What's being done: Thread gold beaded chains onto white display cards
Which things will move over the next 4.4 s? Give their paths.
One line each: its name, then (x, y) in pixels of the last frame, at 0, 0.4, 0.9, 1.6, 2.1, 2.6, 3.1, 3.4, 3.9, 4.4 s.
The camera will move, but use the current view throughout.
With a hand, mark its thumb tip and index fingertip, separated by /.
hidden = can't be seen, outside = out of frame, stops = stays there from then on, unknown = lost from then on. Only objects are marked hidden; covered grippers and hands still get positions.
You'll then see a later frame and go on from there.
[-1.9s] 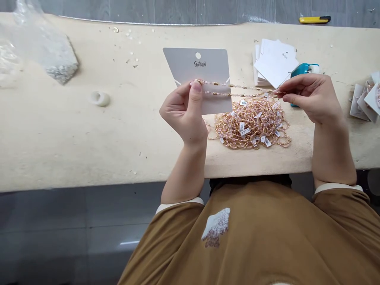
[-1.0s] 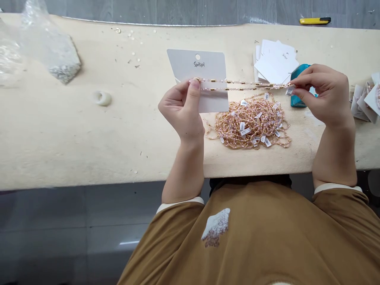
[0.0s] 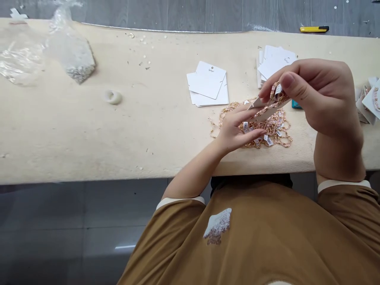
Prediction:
white display card: (266, 108) (267, 110) (267, 113) (267, 112) (272, 124) (270, 141) (263, 144) (261, 134) (265, 138) (268, 139)
gold beaded chain: (267, 105) (276, 95) (272, 98) (274, 86) (272, 105) (269, 132) (264, 132) (263, 125) (265, 132) (266, 133)
left hand: (267, 132)/(267, 113) (260, 112)/(262, 117) (261, 112)/(264, 116) (261, 127)/(261, 99) (264, 119)/(262, 121) (268, 137)/(260, 131) (269, 137)/(260, 122) (266, 123)/(262, 120) (271, 133)/(268, 129) (270, 138)/(261, 131)
right hand: (278, 76)/(269, 100) (300, 60)/(292, 84) (281, 83)/(286, 59) (303, 87)/(296, 58) (281, 83)/(275, 58) (276, 111)/(268, 110) (265, 126)/(265, 127) (266, 121)/(265, 122) (274, 129)/(271, 128) (271, 128)/(270, 131)

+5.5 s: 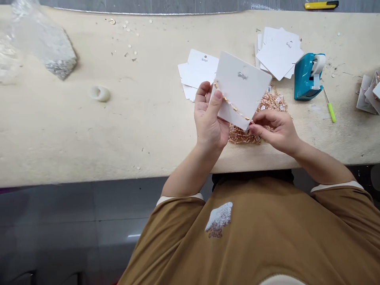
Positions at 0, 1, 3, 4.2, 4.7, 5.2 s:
white display card: (240, 89) (251, 90) (281, 119) (247, 95) (240, 99) (228, 87)
gold beaded chain: (235, 108) (252, 109) (265, 128) (254, 116) (247, 112) (241, 103)
left hand: (217, 95)/(220, 77) (248, 110)/(236, 85) (268, 127)/(261, 103) (257, 126)/(253, 89) (251, 120)/(250, 94) (242, 107)/(232, 81)
right hand: (247, 129)/(250, 127) (275, 103)/(276, 104) (277, 129)/(265, 114) (255, 133)/(259, 126) (252, 124)/(247, 112) (255, 125)/(264, 111)

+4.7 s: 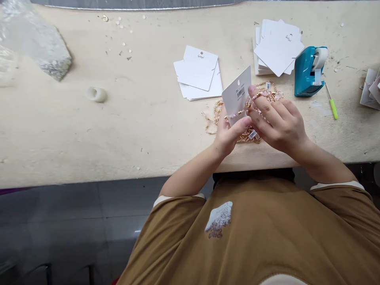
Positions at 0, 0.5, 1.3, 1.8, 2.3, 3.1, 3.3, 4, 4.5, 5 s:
white display card: (237, 97) (223, 84) (236, 90) (255, 113) (254, 100) (245, 99) (244, 97) (253, 103) (256, 108) (254, 100)
gold beaded chain: (245, 111) (238, 101) (251, 102) (259, 120) (242, 114) (249, 107) (251, 105) (258, 111) (256, 121) (247, 113)
left hand: (249, 119)/(248, 91) (238, 106)/(229, 78) (245, 106)/(234, 91) (271, 125)/(260, 117) (262, 120)/(250, 108) (248, 105)/(244, 94) (249, 107)/(245, 95) (260, 120)/(253, 108) (262, 122)/(258, 118) (259, 120)/(253, 107)
right hand: (250, 123)/(245, 110) (253, 125)/(262, 110) (271, 100)/(278, 97) (272, 110)/(262, 109) (248, 138)/(239, 127) (258, 125)/(254, 115) (261, 122)/(260, 103) (275, 108)/(265, 97) (269, 118)/(257, 107) (261, 122)/(246, 115)

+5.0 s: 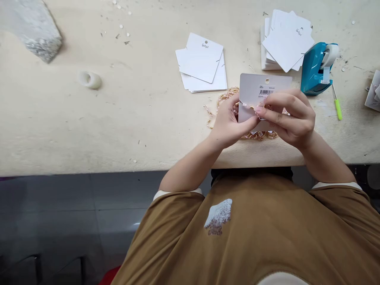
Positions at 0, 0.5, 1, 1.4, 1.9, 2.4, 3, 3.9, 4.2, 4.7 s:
white display card: (262, 95) (262, 100) (258, 97) (258, 97) (257, 97) (259, 100) (254, 93) (252, 93) (251, 91) (255, 96)
gold beaded chain: (254, 108) (261, 114) (259, 107) (260, 109) (260, 107) (263, 111) (257, 105) (257, 104) (256, 102) (259, 106)
left hand: (267, 116)/(260, 102) (266, 109)/(260, 98) (265, 110)/(258, 98) (263, 110)/(256, 99) (264, 108)/(257, 99) (267, 110)/(258, 100) (263, 107)/(254, 99) (261, 102)/(250, 92) (260, 105)/(248, 93) (263, 102)/(257, 94)
right hand: (268, 118)/(254, 110) (271, 121)/(266, 122) (269, 117)/(259, 113) (265, 115)/(265, 116) (269, 111)/(269, 113) (271, 106)/(269, 107) (258, 119)/(267, 120) (267, 109)/(267, 108) (259, 114)/(264, 116) (266, 111)/(266, 119)

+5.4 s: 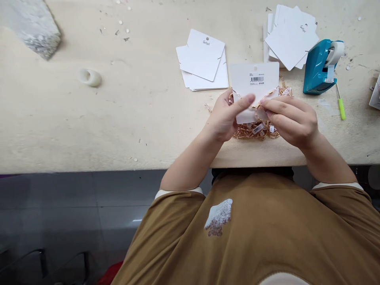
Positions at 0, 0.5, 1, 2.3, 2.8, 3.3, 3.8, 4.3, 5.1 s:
white display card: (255, 89) (258, 92) (248, 80) (263, 92) (253, 87) (251, 81) (262, 89) (259, 93) (255, 94)
gold beaded chain: (259, 109) (260, 110) (257, 97) (256, 106) (259, 102) (259, 99) (263, 107) (262, 106) (258, 109)
left hand: (259, 96)/(256, 87) (269, 113)/(257, 90) (261, 104)/(245, 87) (267, 113)/(263, 95) (262, 102)/(253, 87) (258, 102)/(246, 92) (266, 109)/(255, 102) (267, 107)/(257, 95) (263, 102)/(254, 94)
right hand: (266, 117)/(270, 126) (267, 120)/(270, 127) (267, 110)/(274, 101) (270, 116)/(257, 110) (269, 112)/(266, 109) (270, 111)/(270, 111) (264, 113)/(268, 114) (262, 111)/(267, 115) (256, 119)/(258, 104)

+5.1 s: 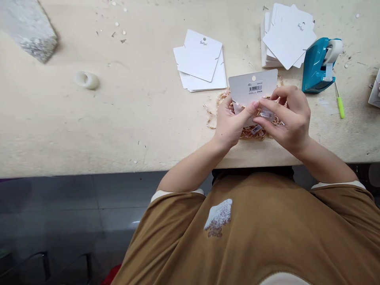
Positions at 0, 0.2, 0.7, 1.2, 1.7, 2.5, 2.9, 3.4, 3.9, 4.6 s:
white display card: (254, 93) (255, 95) (251, 91) (252, 92) (250, 89) (252, 92) (249, 87) (249, 90) stops
right hand: (255, 119)/(257, 104) (256, 118)/(255, 107) (260, 116)/(257, 107) (250, 124)/(256, 103) (256, 121)/(259, 101) (258, 113)/(255, 104) (260, 113)/(267, 111) (263, 109)/(268, 107) (260, 113)/(260, 102) (261, 108)/(267, 112)

